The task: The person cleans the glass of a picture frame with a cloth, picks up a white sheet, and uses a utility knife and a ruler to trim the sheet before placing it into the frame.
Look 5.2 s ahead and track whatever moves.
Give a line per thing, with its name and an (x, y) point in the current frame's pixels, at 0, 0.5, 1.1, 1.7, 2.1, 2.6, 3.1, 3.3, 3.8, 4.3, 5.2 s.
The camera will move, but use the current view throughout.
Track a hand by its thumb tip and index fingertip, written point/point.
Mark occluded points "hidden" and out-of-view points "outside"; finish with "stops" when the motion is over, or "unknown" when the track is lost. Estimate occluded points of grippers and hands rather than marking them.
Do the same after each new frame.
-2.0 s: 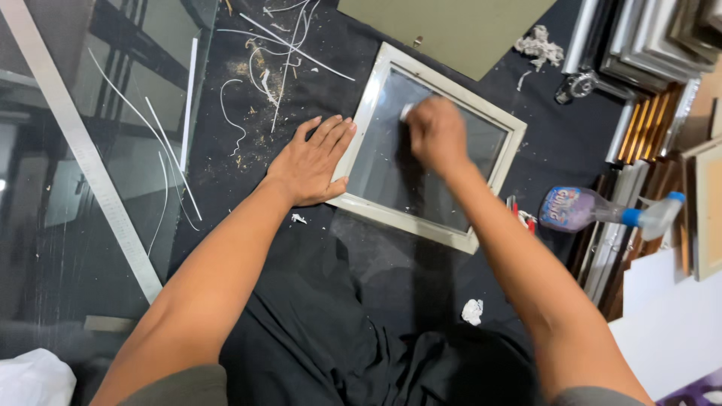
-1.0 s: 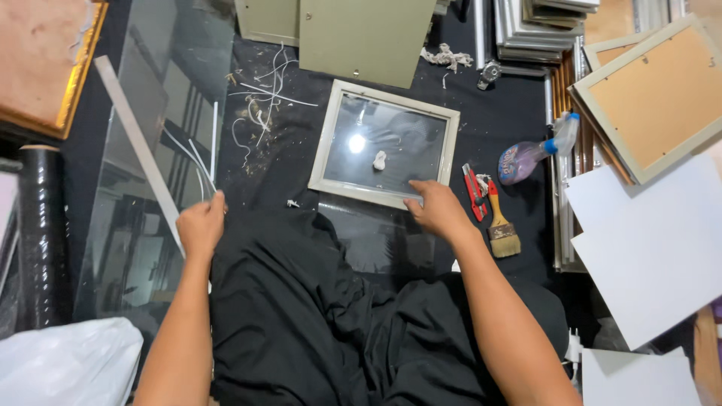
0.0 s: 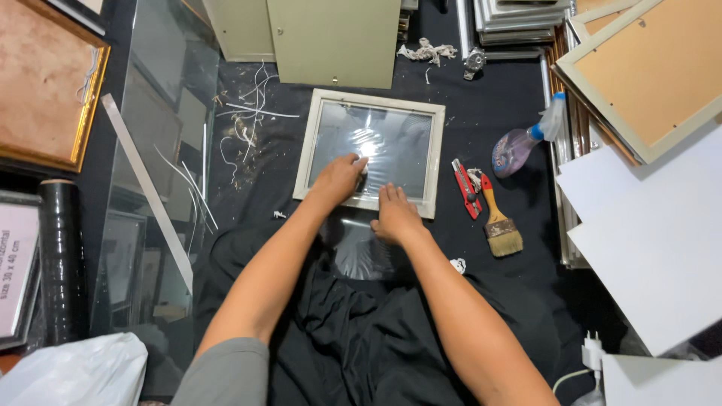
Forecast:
small white wiping cloth: (362, 165) (363, 173) (364, 183) (371, 184) (376, 184) hidden hidden hidden hidden (406, 191) hidden
left hand: (358, 175)/(366, 161) (356, 137)/(354, 140) (356, 194)/(352, 194) (375, 112)/(372, 113) (369, 193)/(367, 190) (378, 157)/(376, 158) (391, 169)/(385, 170) (386, 199)/(381, 199) (401, 116)/(400, 119) (400, 194)/(397, 196) (414, 189)/(412, 188)
right hand: (372, 223)/(383, 189) (377, 222)/(384, 195) (387, 221)/(387, 193) (387, 214)/(386, 192) (387, 223)/(384, 194) (383, 211)/(389, 201) (389, 207)/(391, 197) (389, 229)/(386, 212) (381, 230)/(386, 206) (389, 211)/(394, 205) (375, 207)/(384, 208)

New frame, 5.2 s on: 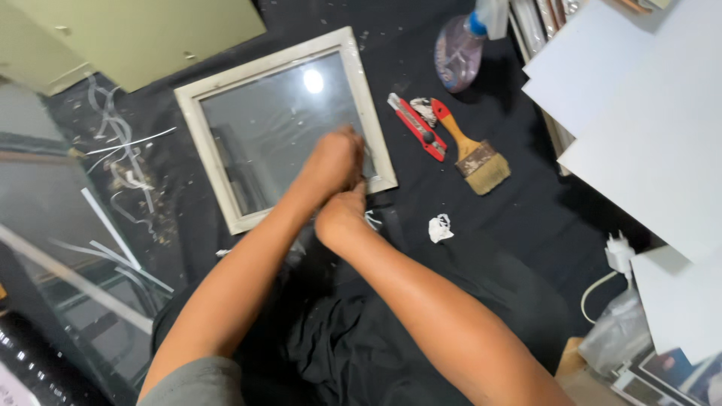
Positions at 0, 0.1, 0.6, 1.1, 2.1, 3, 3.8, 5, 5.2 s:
small white wiping cloth: hidden hidden hidden hidden (312, 169) (266, 195) (307, 152) (229, 141) (238, 160)
left hand: (359, 156)/(356, 155) (365, 170)/(365, 167) (340, 91)/(341, 83) (358, 128)/(353, 129) (235, 192)/(235, 187) (241, 218)/(216, 165) stops
right hand: (318, 207)/(333, 197) (323, 208)/(335, 198) (330, 212)/(338, 195) (334, 214)/(344, 193) (309, 172)/(312, 161) (270, 197)/(272, 192) (312, 157)/(313, 157) (233, 148)/(238, 151) (242, 173)/(247, 172)

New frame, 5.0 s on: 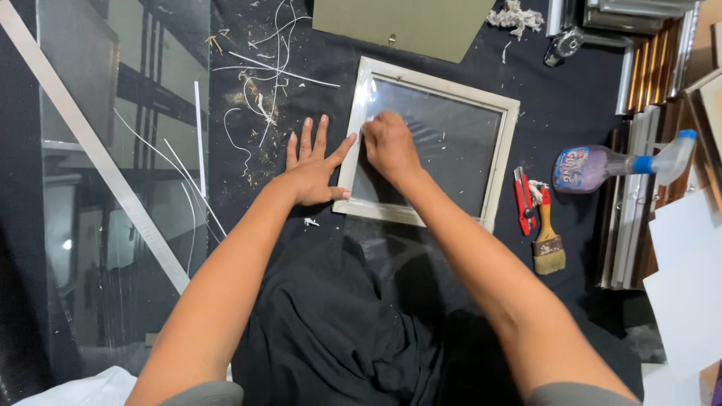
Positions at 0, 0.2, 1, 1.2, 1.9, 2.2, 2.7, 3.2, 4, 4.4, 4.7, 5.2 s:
small white wiping cloth: (368, 122) (365, 143) (366, 144) (362, 157) (462, 111) (472, 114) (489, 117) (468, 114) (470, 202) (488, 234) (458, 242) (454, 230)
left hand: (349, 195)/(353, 136) (349, 195)/(353, 136) (349, 194)/(354, 135) (349, 194)/(353, 135) (351, 197)/(352, 136) (352, 198)/(354, 135) (352, 195)/(352, 134) (350, 196)/(352, 135) (345, 194)/(351, 135) (465, 235)/(451, 199) (456, 246)/(447, 237) (440, 225)/(433, 223)
right hand: (368, 131)/(368, 134) (363, 156)/(364, 157) (365, 154)/(367, 157) (362, 167)/(362, 170) (466, 120)/(466, 122) (423, 103)/(419, 103) (489, 123)/(490, 124) (469, 117)/(469, 115) (472, 203)/(470, 194) (497, 237)/(494, 223) (469, 247)/(467, 234) (467, 229)/(470, 217)

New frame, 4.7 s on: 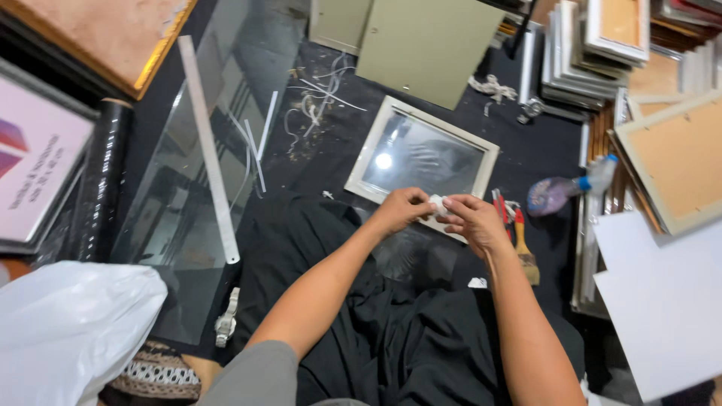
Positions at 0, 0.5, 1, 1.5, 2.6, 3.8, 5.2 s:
small white wiping cloth: (438, 205) (436, 203) (428, 201) (391, 182) (434, 188) (459, 176) hidden
left hand: (436, 209)/(431, 206) (426, 195)/(422, 194) (430, 196)/(429, 186) (385, 179)/(385, 183) (426, 190)/(426, 193) (457, 177)/(454, 176) (435, 247)/(425, 251)
right hand: (443, 203)/(445, 201) (446, 200)/(450, 196) (439, 197)/(442, 192) (467, 223)/(475, 215) (474, 220)/(481, 210) (478, 222)/(480, 209) (602, 182)/(586, 182)

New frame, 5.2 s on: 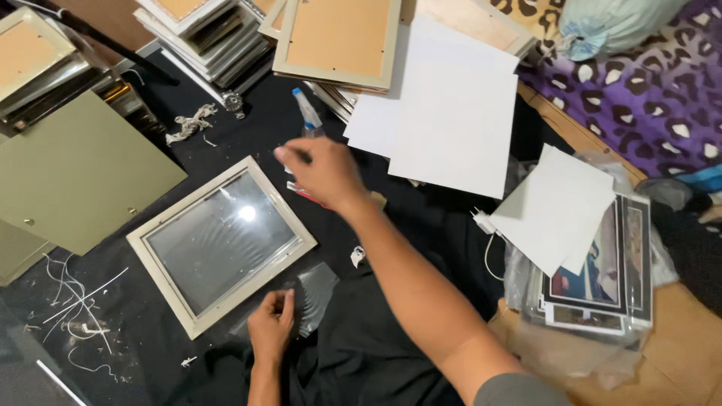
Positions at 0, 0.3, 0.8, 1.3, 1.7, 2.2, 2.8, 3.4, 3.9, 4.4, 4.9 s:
white paper sheet: (453, 124) (453, 124) (447, 127) (563, 197) (516, 209) stops
white paper sheet: (378, 118) (378, 118) (378, 118) (378, 118) (378, 118) (457, 114) (522, 122) (233, 213) (211, 215) (228, 228) (219, 224)
left hand: (290, 294)/(290, 302) (282, 292)/(283, 298) (280, 295)/(280, 299) (285, 293)/(286, 300) (280, 292)/(283, 297) (280, 290)/(283, 294) (267, 292)/(262, 284) (148, 298)/(144, 287) (157, 283)/(147, 281) (164, 294)/(160, 287) (155, 290)/(153, 284)
right hand: (280, 151)/(283, 151) (465, 170)/(518, 163) (492, 191)/(495, 180) (581, 263)/(588, 256) (483, 170)/(476, 185) (518, 170)/(523, 168) (547, 179)/(540, 168) (252, 167)/(258, 153) (274, 200)/(273, 196) (283, 207)/(286, 204) (276, 207)/(280, 203)

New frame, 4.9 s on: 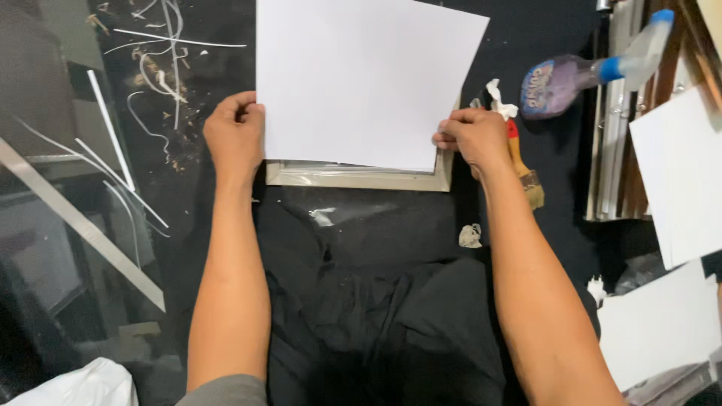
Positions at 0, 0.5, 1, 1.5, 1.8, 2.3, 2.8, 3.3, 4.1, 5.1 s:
white paper sheet: (359, 81) (354, 90) (359, 89) (353, 87) (368, 112) (375, 113) (373, 114) (373, 117) (348, 63) (348, 55)
left hand: (256, 108)/(257, 98) (260, 119)/(255, 109) (264, 122)/(256, 110) (258, 110)/(259, 104) (266, 126)/(267, 124) (275, 135)/(274, 131) (275, 135)/(268, 122) (260, 136)/(275, 130) (280, 135)/(268, 106) (273, 106)/(269, 113)
right hand: (440, 124)/(442, 119) (442, 138)/(446, 131) (442, 139)/(448, 133) (445, 117)/(452, 127) (457, 114)/(460, 115) (462, 116)/(473, 97) (461, 123)/(471, 102) (478, 131)/(466, 113) (445, 130)/(450, 110) (454, 102)/(452, 106)

